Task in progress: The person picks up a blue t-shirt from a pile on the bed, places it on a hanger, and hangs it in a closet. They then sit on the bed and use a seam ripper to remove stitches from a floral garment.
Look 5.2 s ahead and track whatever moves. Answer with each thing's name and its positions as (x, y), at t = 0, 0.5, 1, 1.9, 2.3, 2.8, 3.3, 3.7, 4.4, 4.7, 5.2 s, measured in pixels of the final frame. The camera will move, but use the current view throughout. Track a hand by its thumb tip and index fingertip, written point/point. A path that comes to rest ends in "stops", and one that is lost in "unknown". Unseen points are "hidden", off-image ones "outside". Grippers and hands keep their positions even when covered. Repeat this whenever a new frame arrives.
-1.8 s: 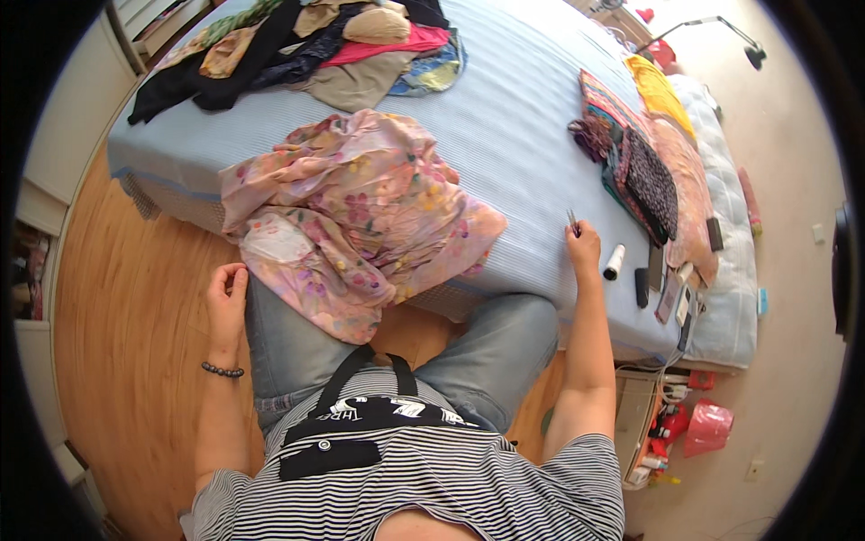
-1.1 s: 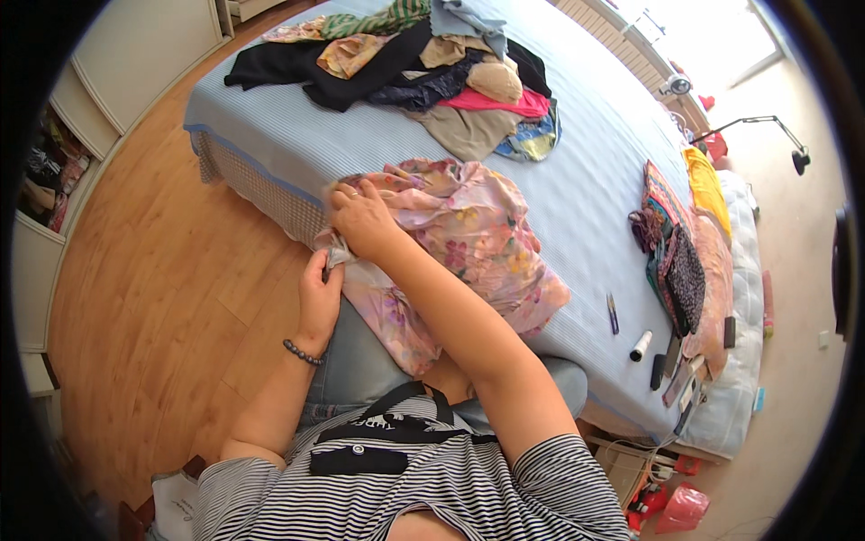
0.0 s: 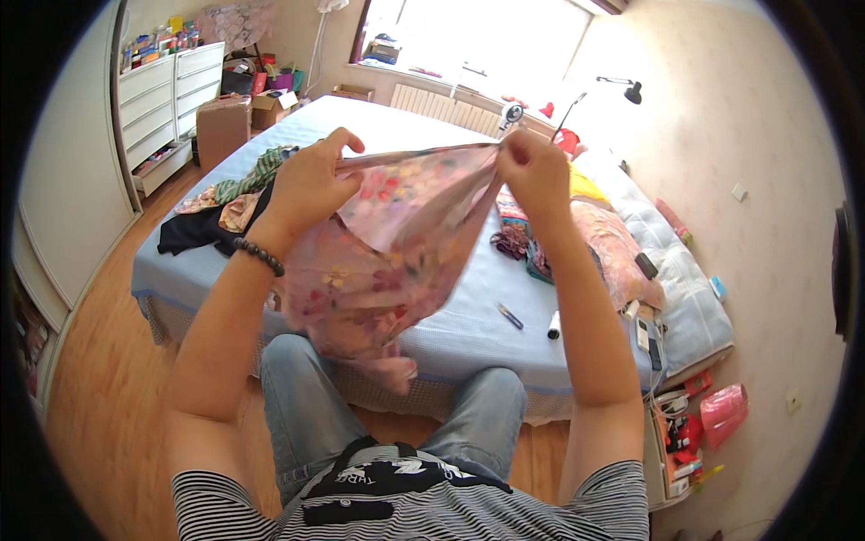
pink floral blouse: (378, 257) (425, 217) (433, 191) (393, 276) (375, 288) (358, 287) (369, 287) (361, 278) (361, 263) (358, 272) (354, 276)
left hand: (350, 173)/(349, 155) (336, 74)/(342, 86) outside/(351, 5) (327, 138)/(330, 136) (323, 255)/(319, 239) (293, 285)/(290, 278) (341, 271)/(341, 265) (402, 296)/(403, 294) (398, 281)/(401, 280) (405, 289)/(407, 285) (414, 296)/(414, 287)
right hand: (504, 151)/(503, 150) (578, 109)/(570, 109) (614, 70)/(601, 75) (472, 161)/(482, 166) (453, 270)/(457, 261) (400, 333)/(394, 316) (422, 287)/(425, 285) (420, 303)/(418, 294) (411, 296)/(411, 284) (423, 291)/(421, 293) (419, 292)/(416, 296)

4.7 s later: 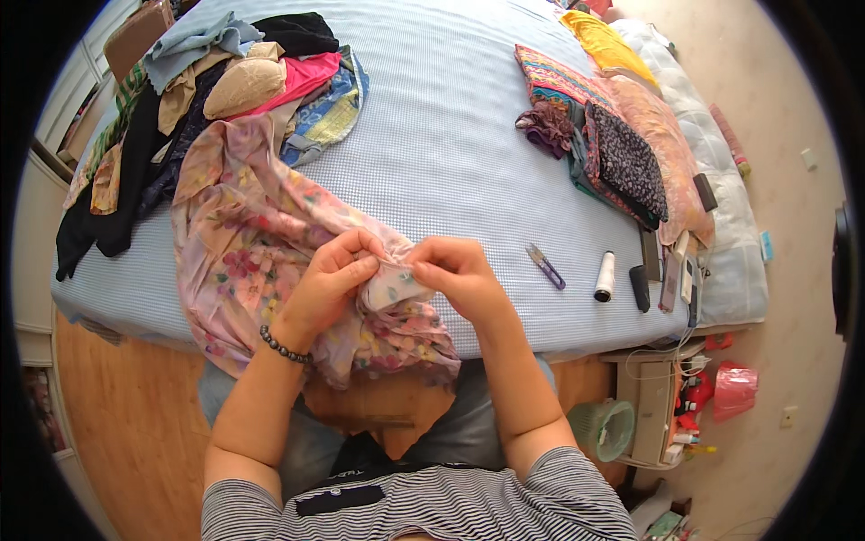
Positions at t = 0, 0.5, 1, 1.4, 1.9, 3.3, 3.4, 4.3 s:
purple thread snips: (546, 266) (546, 266) (546, 266) (540, 251) (432, 259) (454, 241) (439, 243) (448, 236)
left hand: (375, 262)/(379, 253) (395, 269)/(393, 250) (374, 239)/(381, 246) (390, 261)/(392, 257) (391, 262)/(390, 261) (384, 244)/(388, 246) (387, 246)/(390, 249) (393, 264)/(392, 260)
right hand: (410, 265)/(407, 266) (403, 256)/(398, 262) (460, 242)/(467, 225) (529, 255)/(542, 250) (412, 275)/(421, 271) (428, 251)/(433, 235) (412, 260)/(413, 251) (421, 250)/(423, 242)

